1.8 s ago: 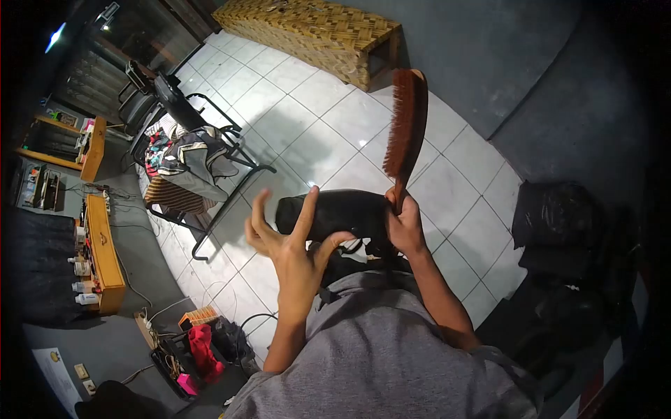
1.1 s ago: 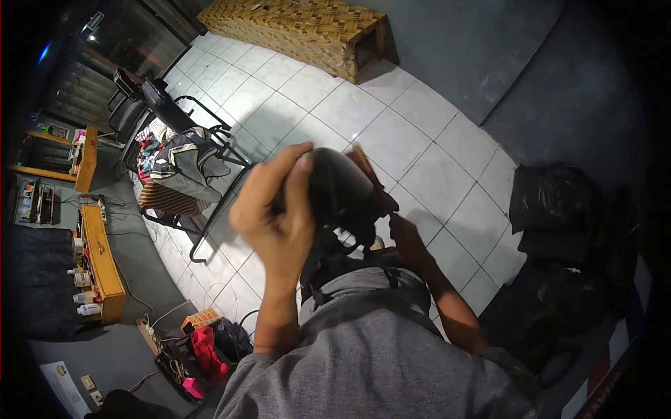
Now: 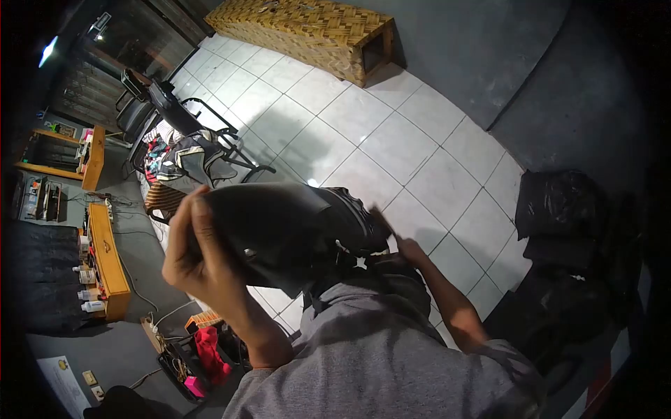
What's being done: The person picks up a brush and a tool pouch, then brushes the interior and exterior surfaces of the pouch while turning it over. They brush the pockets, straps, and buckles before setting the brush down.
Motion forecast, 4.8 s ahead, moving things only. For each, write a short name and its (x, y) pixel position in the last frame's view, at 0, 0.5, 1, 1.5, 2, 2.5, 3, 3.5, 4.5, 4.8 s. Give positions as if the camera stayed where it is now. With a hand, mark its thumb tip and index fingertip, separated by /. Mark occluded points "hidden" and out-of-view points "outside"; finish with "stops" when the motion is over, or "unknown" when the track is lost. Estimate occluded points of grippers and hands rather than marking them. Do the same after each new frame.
wooden hand brush: (382, 222) (359, 185) (350, 175) (397, 232) (350, 211) (364, 204) (398, 243) (324, 228) (392, 240) (325, 213)
black tool pouch with straps: (291, 230) (319, 217) (333, 229) (319, 230) (327, 244) (342, 247) (310, 253) (310, 265) (302, 279) (288, 270)
left hand: (196, 202)/(196, 189) (266, 200)/(264, 188) (301, 201)/(302, 193) (272, 218)/(276, 214) (296, 222)/(301, 222) (311, 224)/(300, 238) (251, 274)/(252, 281) (262, 302)/(252, 298) (247, 361)/(234, 345) (219, 299)/(227, 298)
right hand: (391, 242)/(398, 247) (382, 216)/(382, 218) (381, 233)/(381, 230) (406, 242)/(411, 244) (389, 225)/(397, 245) (403, 222)/(406, 244) (407, 244)/(419, 247) (371, 233)/(373, 249) (390, 231)/(397, 224) (365, 217)/(369, 232)

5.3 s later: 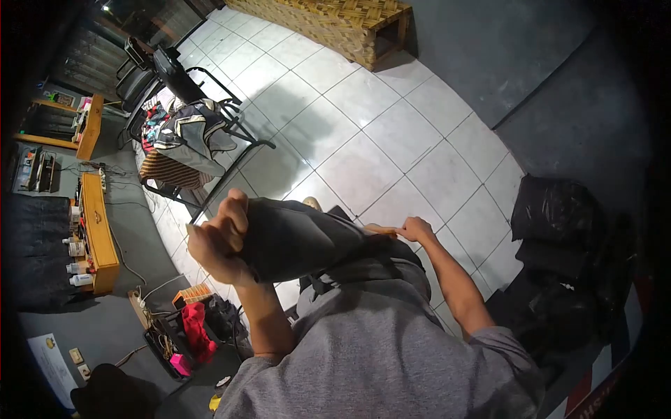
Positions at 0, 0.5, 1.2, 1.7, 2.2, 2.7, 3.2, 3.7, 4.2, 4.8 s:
wooden hand brush: (380, 230) (316, 207) (330, 169) (375, 224) (335, 180) (363, 171) (335, 129) (366, 182) (343, 163) (360, 203)
black tool pouch with straps: (299, 239) (303, 227) (317, 205) (317, 209) (309, 204) (324, 207) (326, 202) (329, 190) (300, 188) (297, 217)
left hand: (182, 235)/(226, 260) (220, 189)/(252, 224) (285, 122)/(279, 172) (248, 119)/(244, 174) (248, 137)/(239, 176) (273, 144)/(256, 186) (331, 193)/(309, 167) (295, 159)/(285, 158) (235, 153)/(237, 157) (259, 205)/(256, 210)
right hand: (397, 229)/(407, 231) (373, 225)/(367, 242) (364, 237)/(361, 238) (388, 234)/(392, 237) (359, 220)/(360, 217) (359, 229)/(377, 206) (347, 211)/(357, 190) (388, 218)/(389, 215) (371, 214)/(368, 210) (365, 225)/(377, 228)

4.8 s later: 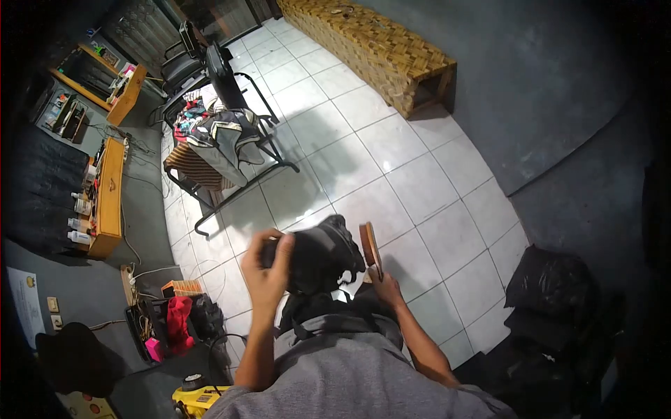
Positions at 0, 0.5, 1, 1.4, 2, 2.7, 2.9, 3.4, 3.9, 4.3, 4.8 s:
wooden hand brush: (370, 249) (334, 223) (300, 231) (307, 234) (307, 256) (301, 223) (297, 274) (355, 283) (322, 223) (332, 225) (389, 221)
black tool pouch with straps: (318, 257) (301, 270) (281, 269) (287, 272) (304, 213) (282, 223) (297, 246) (243, 250) (280, 282) (283, 241) (304, 278)
left hand: (287, 238)/(283, 241) (305, 286)/(295, 253) (263, 276)/(263, 267) (260, 259)/(263, 254) (275, 283)/(279, 280) (266, 271)/(277, 260) (272, 286)/(276, 286) (226, 263)/(213, 242) (250, 270)/(262, 262) (254, 270)/(267, 246) (273, 268)/(289, 252)
right hand: (370, 271)/(379, 275) (312, 288)/(326, 276) (298, 291)/(317, 279) (319, 285)/(324, 271) (328, 293)/(325, 285) (326, 272)/(323, 262) (331, 299)/(327, 293) (294, 264)/(295, 258) (329, 280)/(325, 270) (325, 274)/(323, 269) (348, 272)/(356, 262)

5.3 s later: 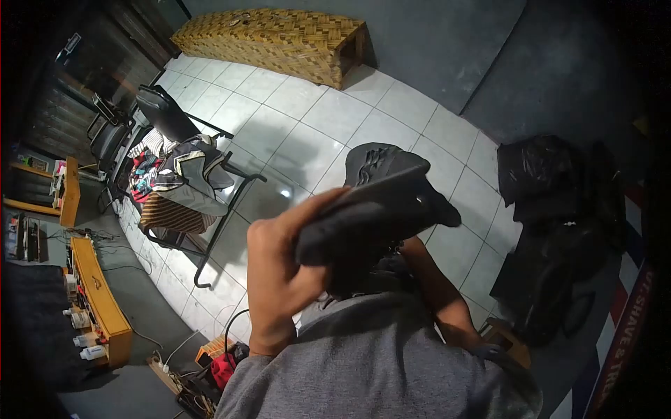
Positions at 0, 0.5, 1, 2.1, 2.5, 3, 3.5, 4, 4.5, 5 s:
wooden hand brush: (408, 158) (411, 176) (458, 158) (426, 190) (419, 181) (392, 168) (388, 190) (375, 169) (328, 192) (422, 146)
black tool pouch with straps: (377, 207) (356, 205) (395, 232) (366, 227) (369, 242) (354, 241) (355, 251) (344, 236) (345, 256) (383, 243)
left hand: (334, 243)/(348, 189) (332, 220)/(340, 189) (377, 249)/(383, 216) (349, 173)/(360, 187) (337, 221)/(334, 211) (272, 180)/(275, 166) (332, 229)/(317, 225) (298, 261)/(299, 229) (324, 257)/(322, 241) (377, 249)/(357, 250)
right hand: (389, 208)/(384, 202) (410, 203)/(384, 186) (452, 184)/(428, 150) (386, 240)/(388, 221) (404, 227)/(408, 219) (395, 218)/(398, 222) (387, 231)/(380, 234) (384, 218)/(387, 219) (365, 229)/(362, 232) (420, 185)/(428, 193)

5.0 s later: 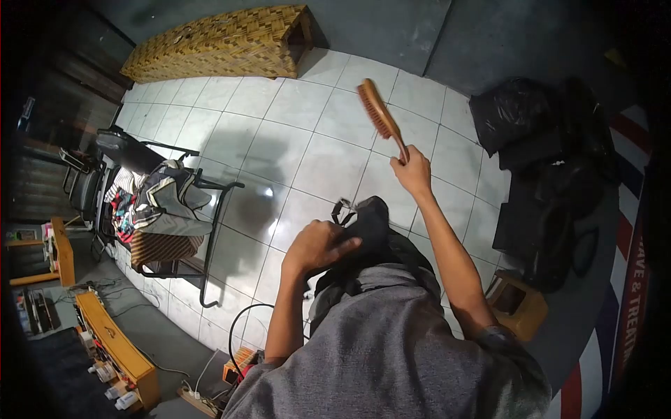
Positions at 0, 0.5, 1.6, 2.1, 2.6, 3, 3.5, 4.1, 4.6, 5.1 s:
wooden hand brush: (383, 117) (358, 151) (335, 98) (387, 151) (370, 123) (394, 134) (373, 158) (373, 90) (384, 144) (400, 96)
black tool pouch with straps: (362, 230) (329, 180) (379, 87) (379, 83) (408, 55) (380, 80) (400, 75) (413, 70) (391, 96) (394, 84)
left hand: (356, 239)/(336, 243) (308, 155)/(294, 176) (341, 47)/(348, 60) (323, 43)/(327, 51) (377, 19)/(378, 24) (348, 43)/(348, 48) (366, 44)/(366, 43) (394, 43)/(395, 53) (354, 62)/(358, 66) (369, 58)/(373, 67)
right hand: (390, 158)/(401, 165) (389, 185)/(388, 183) (386, 122)/(379, 115) (411, 172)/(411, 172) (391, 157)/(390, 151) (412, 166)/(407, 161) (392, 175)/(391, 175) (391, 135)/(389, 129) (397, 170)/(399, 169) (415, 138)/(410, 149)

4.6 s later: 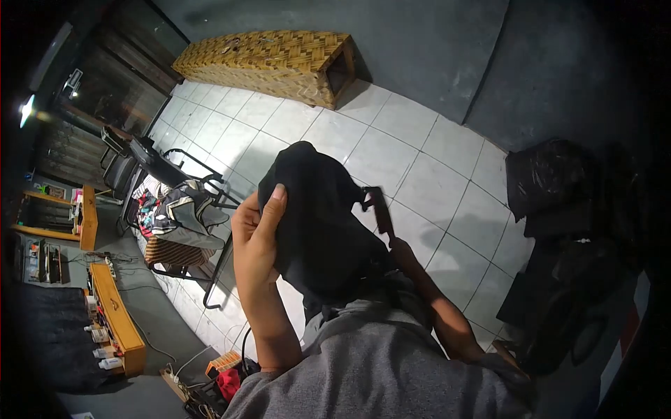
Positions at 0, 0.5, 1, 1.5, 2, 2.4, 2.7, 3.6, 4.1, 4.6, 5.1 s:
wooden hand brush: (382, 215) (386, 183) (375, 250) (343, 194) (358, 209) (357, 236) (370, 224) (350, 238) (328, 228) (368, 185) (344, 252)
black tool pouch with straps: (320, 225) (328, 210) (307, 212) (317, 200) (304, 211) (315, 197) (302, 187) (308, 179) (326, 167) (334, 174) (318, 189)
left hand: (281, 190)/(294, 185) (299, 182)/(313, 185) (269, 186)/(282, 180) (294, 175)/(298, 181) (276, 182)/(279, 173) (273, 157)/(280, 145) (280, 152)/(284, 156) (288, 141)/(287, 160) (298, 145)/(281, 166) (345, 145)/(328, 162) (289, 143)/(300, 157)
right hand: (387, 245)/(391, 242) (388, 234)/(383, 242) (388, 267)/(390, 260) (363, 239)/(361, 229) (383, 257)/(382, 253) (368, 254)/(364, 245) (387, 255)/(388, 247) (360, 242)/(359, 229) (348, 231)/(353, 222) (343, 202)/(344, 190) (369, 253)/(372, 244)

